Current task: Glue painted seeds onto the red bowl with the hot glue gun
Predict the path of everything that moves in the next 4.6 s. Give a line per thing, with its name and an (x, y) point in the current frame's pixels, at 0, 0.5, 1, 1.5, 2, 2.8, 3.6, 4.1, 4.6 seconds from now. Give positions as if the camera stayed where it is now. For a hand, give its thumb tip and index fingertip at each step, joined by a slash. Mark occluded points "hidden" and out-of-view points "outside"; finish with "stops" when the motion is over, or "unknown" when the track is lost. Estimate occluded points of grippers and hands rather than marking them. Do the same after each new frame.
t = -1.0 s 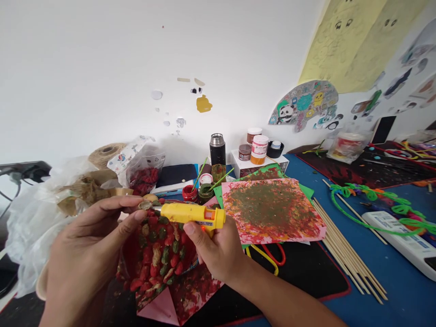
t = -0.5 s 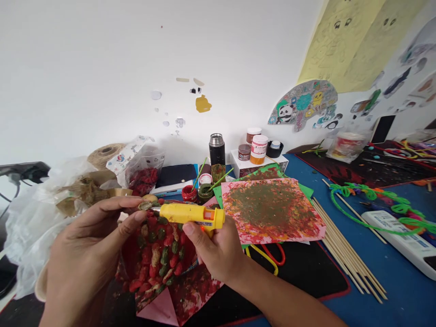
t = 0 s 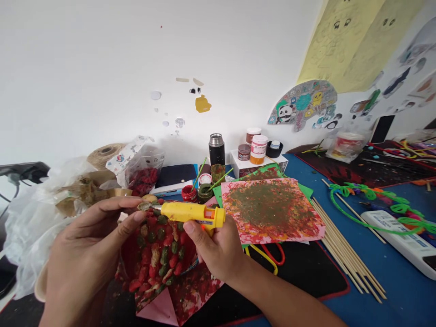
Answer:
green painted seed shell: (144, 206) (143, 207) (145, 208) (148, 209) (149, 210) (123, 202) (85, 203) (107, 238) (128, 272)
left hand: (147, 209)/(135, 201) (150, 207)/(136, 200) (150, 210)/(136, 201) (150, 211)/(139, 201) (151, 211)/(141, 201) (124, 204)/(110, 197) (81, 208)/(70, 203) unknown
right hand: (178, 223)/(176, 227) (180, 223)/(176, 230) (176, 226)/(174, 228) (179, 225)/(176, 228) (178, 225)/(174, 227) (187, 225)/(186, 232) (184, 233)/(177, 246) (183, 232)/(177, 244) (183, 229)/(180, 237)

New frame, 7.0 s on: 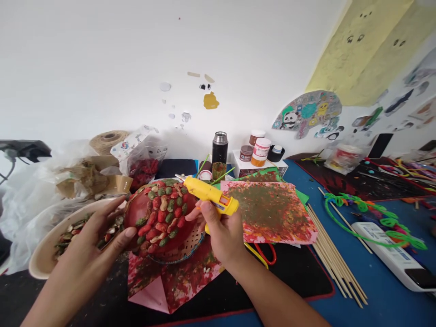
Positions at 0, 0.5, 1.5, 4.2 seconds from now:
yellow hot glue gun: (210, 194) (209, 196) (207, 197) (202, 206)
red bowl covered with seeds: (158, 219) (156, 221) (157, 228) (154, 232)
left hand: (130, 224)/(124, 196) (128, 223)/(123, 201) (131, 235)/(129, 209) (118, 251)/(116, 221)
right hand: (200, 200)/(188, 216) (198, 201)/(186, 214) (197, 203)/(184, 208) (190, 217)/(185, 220)

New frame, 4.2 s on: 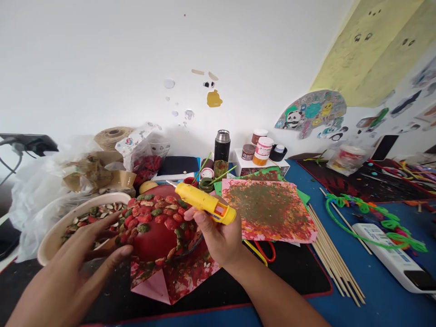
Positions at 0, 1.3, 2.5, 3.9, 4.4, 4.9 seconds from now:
yellow hot glue gun: (204, 202) (202, 210) (188, 221) (196, 227) (191, 232) (184, 231)
left hand: (121, 244)/(120, 215) (127, 251)/(114, 205) (155, 245)/(139, 207) unknown
right hand: (193, 212)/(187, 215) (186, 225)/(184, 228) (174, 241)/(176, 235) (179, 241)/(180, 239) (169, 245)/(175, 242) (169, 246)/(177, 239)

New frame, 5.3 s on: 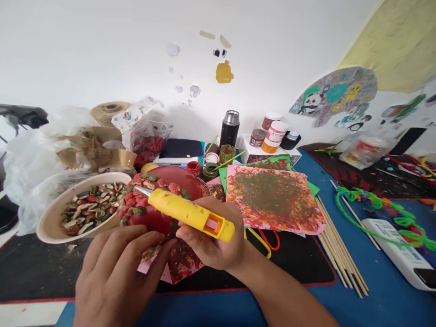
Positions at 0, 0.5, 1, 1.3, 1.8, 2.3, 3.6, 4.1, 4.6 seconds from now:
yellow hot glue gun: (189, 213) (186, 212) (187, 213) (191, 215) (194, 216) (189, 220) (187, 220) (183, 227) (179, 231)
left hand: (165, 237)/(160, 237) (160, 235)/(161, 229) (164, 237)/(165, 233) (162, 247)/(166, 245) (89, 186)/(84, 194) (101, 192)/(86, 195) (90, 194)/(89, 195) (104, 200)/(106, 201) (107, 198)/(108, 201)
right hand: (174, 229)/(182, 224) (173, 226)/(179, 218) (171, 226)/(181, 218) (172, 229)/(180, 223) (174, 228)/(181, 226) (170, 237)/(179, 225) (169, 238)/(179, 225) (162, 244)/(174, 228) (162, 247)/(171, 231)

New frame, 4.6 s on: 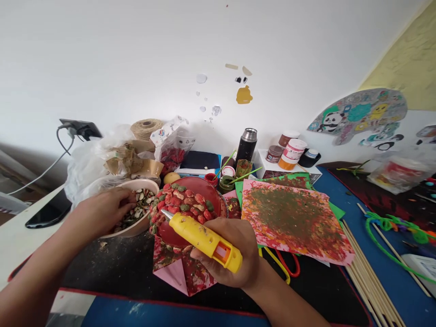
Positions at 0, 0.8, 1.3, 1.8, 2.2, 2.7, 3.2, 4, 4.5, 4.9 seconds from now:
yellow hot glue gun: (203, 240) (227, 212) (230, 208) (230, 205) (232, 202) (228, 210) (223, 214) stops
green painted seed shell: hidden (164, 228) (208, 224) (185, 215) (167, 208) (168, 193) (173, 195) (175, 198) stops
left hand: (134, 201)/(134, 204) (164, 230)/(165, 213) (208, 233)/(207, 206) unknown
right hand: (188, 253)/(196, 238) (215, 228)/(209, 228) (211, 227)/(205, 208) (213, 220)/(200, 205) (225, 211)/(208, 210) (219, 221)/(208, 227) (212, 226)/(206, 230) (213, 228)/(210, 237) stops

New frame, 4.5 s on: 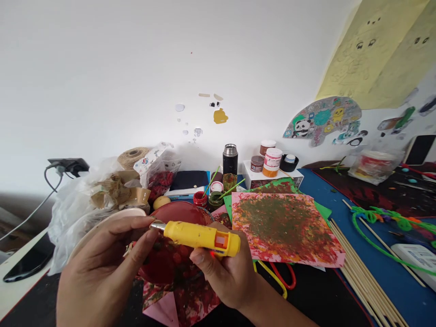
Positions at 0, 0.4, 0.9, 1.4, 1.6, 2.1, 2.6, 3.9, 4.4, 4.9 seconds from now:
yellow hot glue gun: (200, 237) (200, 237) (200, 237) (200, 237) (200, 237) (200, 236) (198, 236) (194, 240) (207, 224) (204, 227)
green painted seed shell: (155, 226) (155, 226) (154, 227) (153, 228) (152, 229) (150, 230) (148, 230) (135, 228) hidden hidden
left hand: (155, 230)/(148, 218) (155, 229)/(147, 217) (154, 232)/(145, 219) (153, 231)/(145, 221) (151, 231)/(143, 221) (149, 234)/(141, 222) (147, 232)/(139, 220) (132, 229)/(122, 221) unknown
right hand: (188, 251)/(191, 261) (187, 251)/(192, 260) (186, 253)/(193, 261) (188, 253)/(192, 259) (188, 251)/(191, 257) (188, 251)/(188, 252) (185, 251)/(189, 253) (180, 255)/(187, 258) (196, 236)/(191, 243) (190, 240)/(184, 240)

